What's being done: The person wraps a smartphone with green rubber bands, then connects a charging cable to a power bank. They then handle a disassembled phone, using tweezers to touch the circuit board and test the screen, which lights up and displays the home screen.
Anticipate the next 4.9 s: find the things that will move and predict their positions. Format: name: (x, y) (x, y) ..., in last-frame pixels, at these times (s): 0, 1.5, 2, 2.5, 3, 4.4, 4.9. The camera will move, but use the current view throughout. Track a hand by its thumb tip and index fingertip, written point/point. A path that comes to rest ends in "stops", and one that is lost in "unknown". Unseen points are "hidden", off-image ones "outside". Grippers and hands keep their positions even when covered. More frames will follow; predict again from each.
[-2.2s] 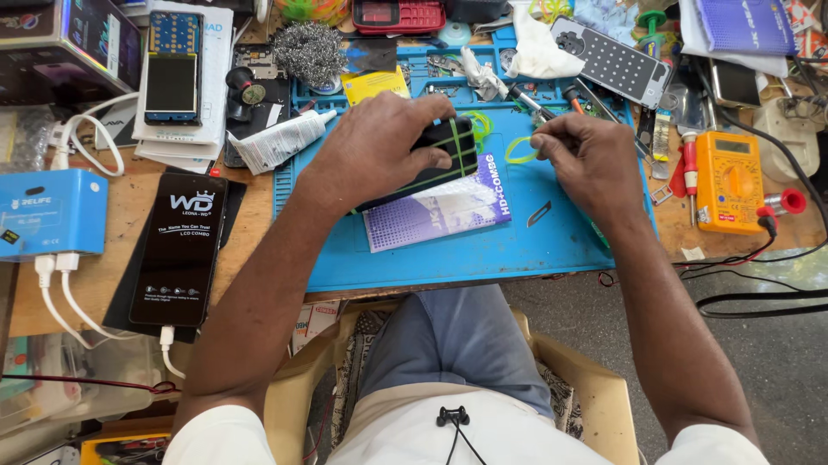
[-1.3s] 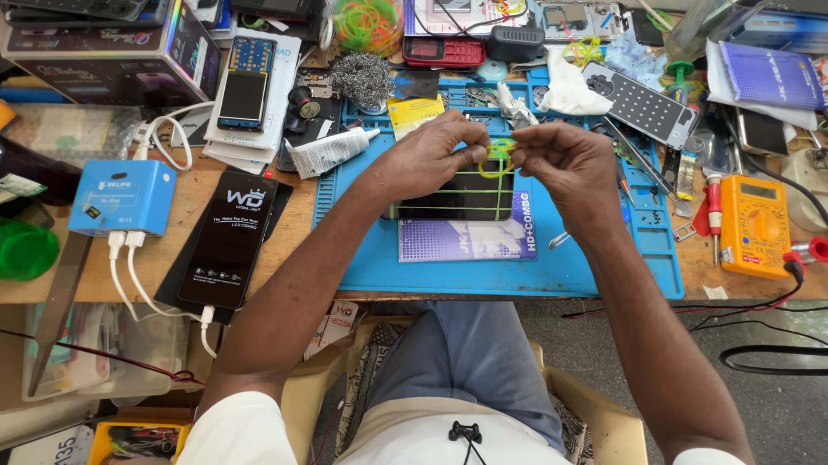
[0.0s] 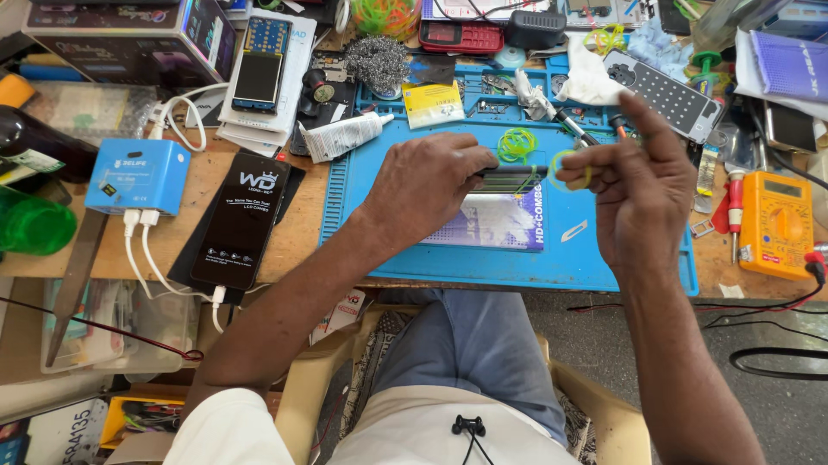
black smartphone: (481, 181) (467, 148) (406, 74) (436, 118) (497, 210) (477, 205) (473, 189)
yellow-green rubber band: (569, 169) (487, 138) (462, 127) (547, 217) (486, 216) (509, 198) (485, 186)
left hand: (476, 178)/(489, 166) (472, 127)/(478, 101) (423, 78)/(423, 50) (433, 138)/(430, 91) (489, 230)/(481, 201) (479, 205)/(486, 184) (466, 199)/(462, 182)
right hand: (615, 148)/(618, 108) (505, 170)/(501, 170) (532, 276)/(543, 254) (733, 320)/(658, 262) (534, 342)/(470, 233) (496, 239)/(505, 195) (503, 183)/(498, 170)

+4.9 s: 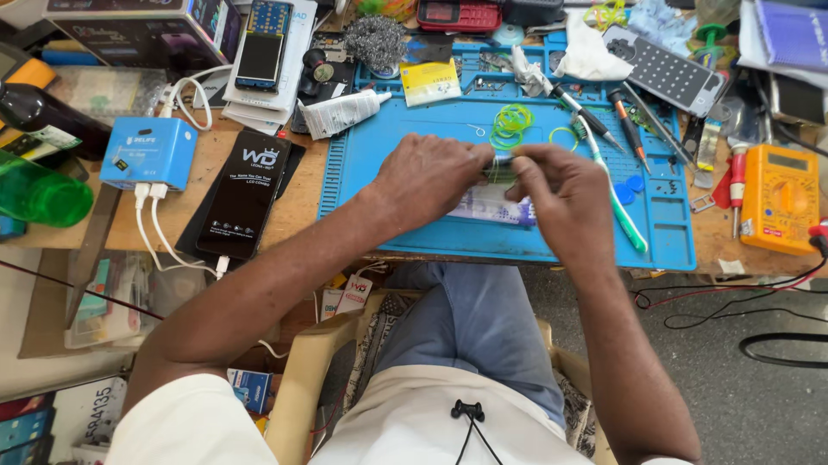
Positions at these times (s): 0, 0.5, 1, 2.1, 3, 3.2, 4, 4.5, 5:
black smartphone: (484, 172) (448, 129) (454, 150) (465, 226) (429, 137) (452, 133) (461, 170) (450, 174) (465, 174)
yellow-green rubber band: (495, 168) (473, 134) (475, 160) (484, 220) (436, 111) (463, 122) (475, 168) stops
yellow-green rubber band: (563, 138) (563, 138) (563, 138) (563, 138) (563, 138) (575, 137) (494, 127) (412, 155) (496, 112)
left hand: (477, 181)/(473, 165) (452, 120)/(456, 87) (436, 132)/(456, 113) (490, 232)/(500, 196) (431, 134)/(432, 93) (454, 141)/(460, 81) (433, 174)/(431, 157) (446, 178)/(452, 134) (452, 173)/(453, 153)
right hand: (512, 163)/(508, 151) (506, 238)/(518, 229) (649, 301)/(598, 294) (503, 274)/(504, 260) (580, 161)/(581, 147) (562, 154)/(570, 151) (563, 120)/(565, 102) (483, 160)/(476, 150) (543, 119)/(525, 116)

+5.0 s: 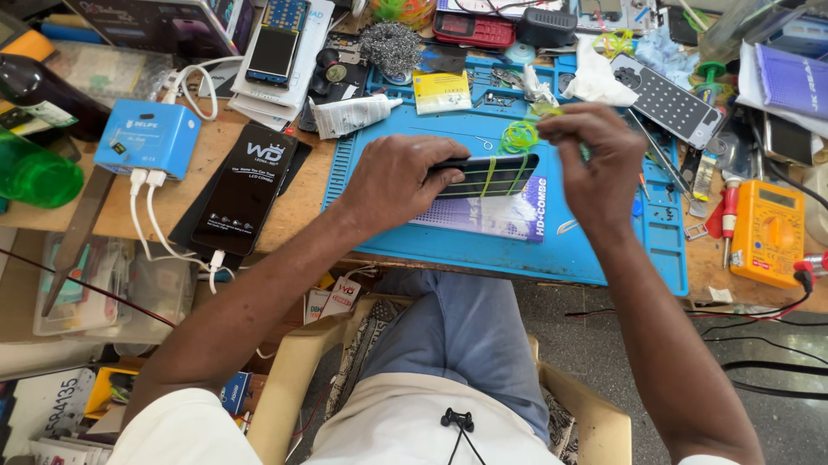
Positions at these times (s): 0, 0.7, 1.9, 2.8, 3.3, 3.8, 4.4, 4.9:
black smartphone: (476, 176) (485, 173) (486, 173) (487, 176) (472, 163) (482, 179) (417, 71) (426, 133)
yellow-green rubber band: (489, 176) hidden (512, 153) (500, 156) (492, 157) (511, 170) (432, 43) (423, 129)
yellow-green rubber band: (546, 112) (506, 168) (583, 139) (504, 172) (475, 166) (473, 182) (486, 220) (553, 261)
left hand: (463, 174)/(465, 153) (472, 175)/(475, 156) (466, 160)/(479, 132) (473, 179)/(502, 150) (447, 161)/(455, 132) (467, 167)/(470, 143) (417, 84)/(423, 77) (410, 159)/(414, 129)
right hand: (558, 126)/(541, 122) (515, 150)/(508, 142) (542, 186)/(562, 146) (528, 177)/(511, 168) (558, 217)/(550, 205) (491, 210)/(490, 209) (567, 340)/(583, 336) (727, 358)/(649, 293)

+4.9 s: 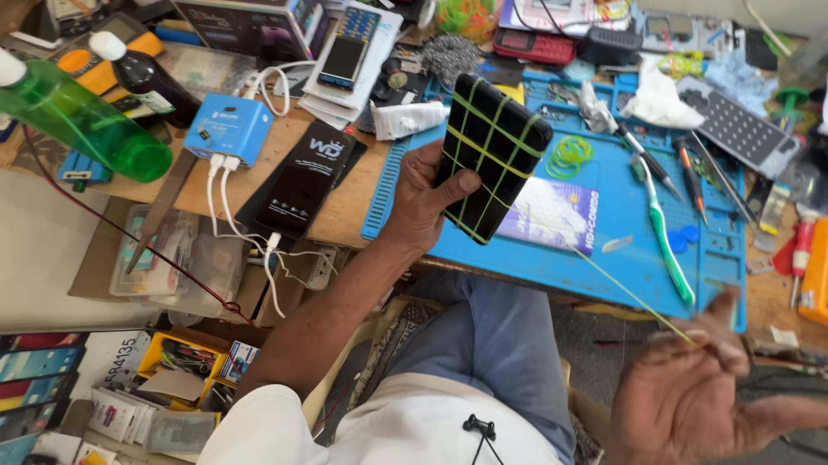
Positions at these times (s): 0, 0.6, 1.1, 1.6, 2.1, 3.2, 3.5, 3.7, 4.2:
black smartphone: (492, 158) (557, 244) (489, 157) (493, 163) (540, 305) (541, 237) (539, 240) (523, 237) (463, 177)
yellow-green rubber band: (489, 154) (569, 246) (506, 148) (495, 157) (557, 310) (550, 216) (549, 217) (534, 212) (461, 169)
yellow-green rubber band: (608, 278) (531, 249) (526, 257) (547, 281) (544, 317) (530, 238) (530, 239) (519, 235) (455, 145)
left hand: (474, 179)/(480, 154) (527, 256)/(518, 228) (474, 175)/(479, 160) (468, 182)/(475, 168) (520, 309)/(516, 287) (521, 248)/(526, 224) (523, 253)/(529, 228) (511, 237)/(519, 217) (455, 184)/(455, 157)
right hand: (791, 426)/(704, 344) (516, 362)/(524, 287) (584, 401)/(586, 389) (722, 429)/(647, 416) (682, 385)/(596, 310) (561, 268)/(574, 267) (558, 269)/(570, 262) (567, 258)/(590, 239) (579, 170)/(575, 166)

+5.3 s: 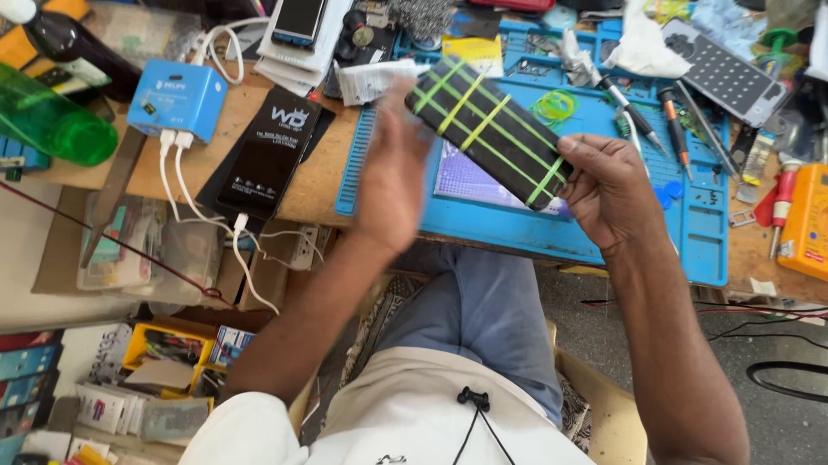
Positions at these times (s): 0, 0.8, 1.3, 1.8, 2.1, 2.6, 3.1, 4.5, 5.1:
black smartphone: (492, 133) (479, 136) (487, 142) (514, 159) (519, 162) (517, 159) (480, 152) (488, 162) (484, 160)
yellow-green rubber band: (461, 103) (440, 141) (444, 153) hidden hidden hidden (437, 172) (449, 190) (444, 192)
yellow-green rubber band: (485, 123) (465, 137) (471, 147) hidden hidden hidden (462, 167) (473, 174) (466, 174)
green rubber band: hidden hidden (616, 108) (556, 123) (550, 139) (567, 139) (565, 130) (498, 157) (489, 157)
left hand: (389, 114)/(414, 74) (505, 115)/(494, 136) (506, 112)/(501, 136) (529, 156)/(532, 118) (528, 157)/(557, 110) (520, 157)/(524, 135) (490, 137)/(486, 120) (479, 130)/(486, 134) (477, 114)/(488, 124)
right hand: (574, 141)/(559, 148) (605, 123)/(606, 111) (613, 119)/(616, 115) (563, 139)/(569, 127) (554, 155)/(553, 137) (597, 153)/(601, 142) (616, 156)/(626, 156) (513, 184)/(505, 185) (509, 189)/(499, 191)

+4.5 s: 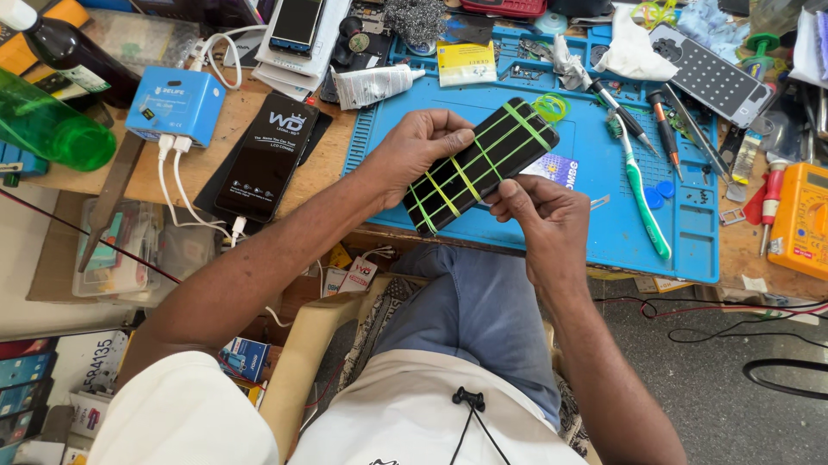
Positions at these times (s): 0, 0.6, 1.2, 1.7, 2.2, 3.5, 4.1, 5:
black smartphone: (480, 165) (475, 164) (453, 146) (412, 111) (487, 211) (464, 166) (450, 178) (496, 262)
yellow-green rubber band: (442, 194) (437, 196) (420, 185) (385, 161) hidden (427, 217) (409, 208) hidden
yellow-green rubber band: (466, 178) (458, 178) (445, 174) (403, 140) hidden (444, 211) (433, 205) hidden
green rubber band: (489, 160) (480, 161) (480, 172) (585, 240) (525, 267) (520, 264) (487, 228) hidden
left hand: (470, 134)/(477, 138) (467, 119)/(478, 128) (463, 152)/(461, 118) (412, 116)/(419, 96) (473, 235)/(470, 199) (464, 201)/(457, 175) (465, 205)/(468, 175) (466, 260)/(465, 240)
right hand: (504, 186)/(497, 188) (501, 191)/(491, 194) (511, 219)/(517, 217) (614, 338)/(644, 320) (726, 269)/(573, 234) (686, 366)/(599, 319) (489, 321)/(502, 273) (684, 334)/(552, 254)

